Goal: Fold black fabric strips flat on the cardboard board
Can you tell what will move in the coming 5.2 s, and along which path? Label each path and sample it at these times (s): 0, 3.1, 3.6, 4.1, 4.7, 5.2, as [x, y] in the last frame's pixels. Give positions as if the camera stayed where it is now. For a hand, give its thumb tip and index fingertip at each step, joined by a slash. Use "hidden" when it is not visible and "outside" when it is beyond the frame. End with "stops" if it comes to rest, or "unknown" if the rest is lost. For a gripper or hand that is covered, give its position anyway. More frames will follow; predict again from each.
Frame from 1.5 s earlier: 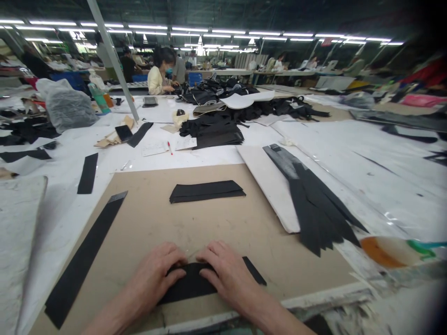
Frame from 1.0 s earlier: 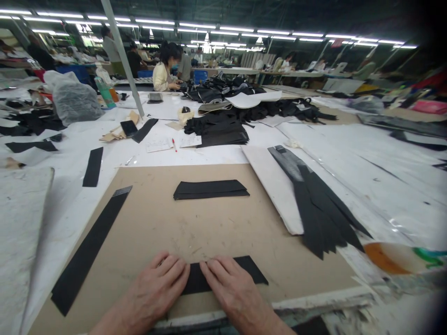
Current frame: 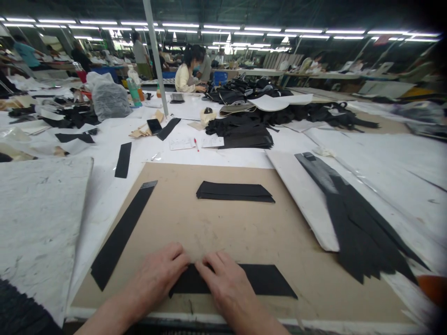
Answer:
black fabric strip: [230, 279] [229, 191] stops
black fabric strip: hidden outside hidden [250, 286] [313, 295] [322, 284]

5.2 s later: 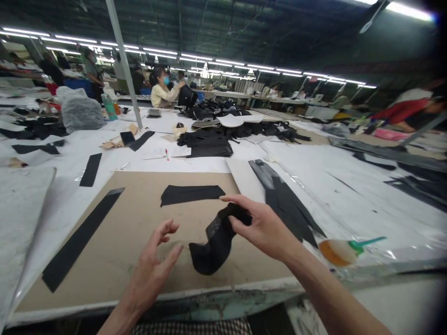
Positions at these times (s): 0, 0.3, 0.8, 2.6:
black fabric strip: [220, 238] [226, 215] [209, 224] [173, 258]
left hand: [179, 247]/[171, 225] [170, 247]/[164, 226] [188, 257]/[193, 208] [78, 235]/[79, 238]
right hand: [232, 221]/[220, 203] [227, 210]/[215, 191] [207, 213]/[196, 185] [197, 240]/[188, 242]

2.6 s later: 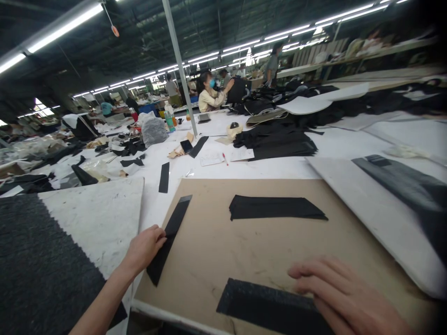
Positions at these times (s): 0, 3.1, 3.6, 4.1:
black fabric strip: [276, 308] [300, 318] [297, 318] [294, 320]
right hand: [313, 293]/[296, 290] outside outside outside

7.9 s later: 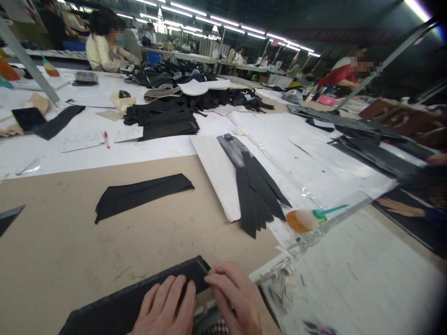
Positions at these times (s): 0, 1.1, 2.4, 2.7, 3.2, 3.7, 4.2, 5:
right hand: [222, 285]/[208, 281] [219, 272]/[216, 277] [216, 279]/[211, 262] [215, 283]/[209, 269] [221, 295]/[203, 284] [201, 290]/[199, 261] [200, 290]/[197, 262] [222, 311]/[210, 288]

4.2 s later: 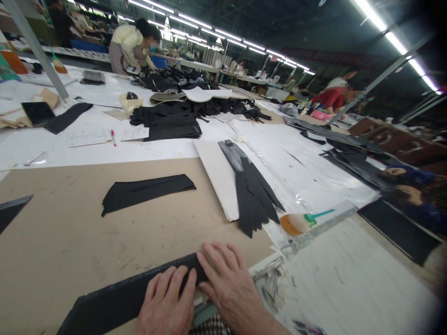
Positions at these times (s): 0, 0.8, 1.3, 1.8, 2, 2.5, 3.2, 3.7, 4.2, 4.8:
black fabric strip: [141, 296] [139, 296] [149, 289] [136, 298] [144, 294] [150, 289] stops
left hand: [185, 288]/[195, 273] [185, 291]/[195, 272] [194, 288]/[193, 265] [90, 322]/[98, 306] outside/[50, 329] [63, 327]/[57, 334] outside outside/[54, 330] outside/[49, 319] [60, 334]/[55, 311]
right hand: [200, 282]/[198, 256] [221, 301]/[210, 280] [215, 292]/[207, 269] [173, 313]/[162, 293] outside/[103, 325] [103, 333]/[93, 321] [108, 334]/[91, 324] [107, 334]/[93, 321] outside/[92, 321] outside/[92, 318]

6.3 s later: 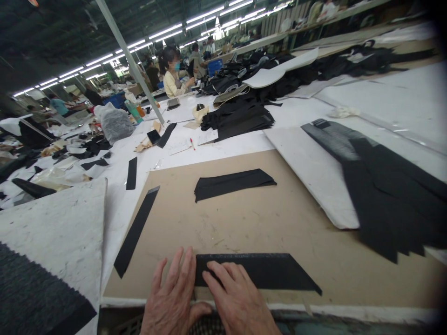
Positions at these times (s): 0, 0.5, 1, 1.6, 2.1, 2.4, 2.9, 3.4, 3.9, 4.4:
left hand: [206, 296]/[198, 260] [181, 298]/[182, 272] [192, 307]/[190, 280] [185, 299]/[186, 273] [187, 289]/[191, 267] unknown
right hand: [208, 294]/[205, 273] [214, 294]/[203, 273] [214, 296]/[204, 275] [214, 294]/[203, 274] [213, 292]/[204, 274] [235, 287]/[229, 283] [321, 291]/[301, 277] [302, 266]/[292, 251] [294, 262]/[294, 265] [298, 284]/[287, 264]

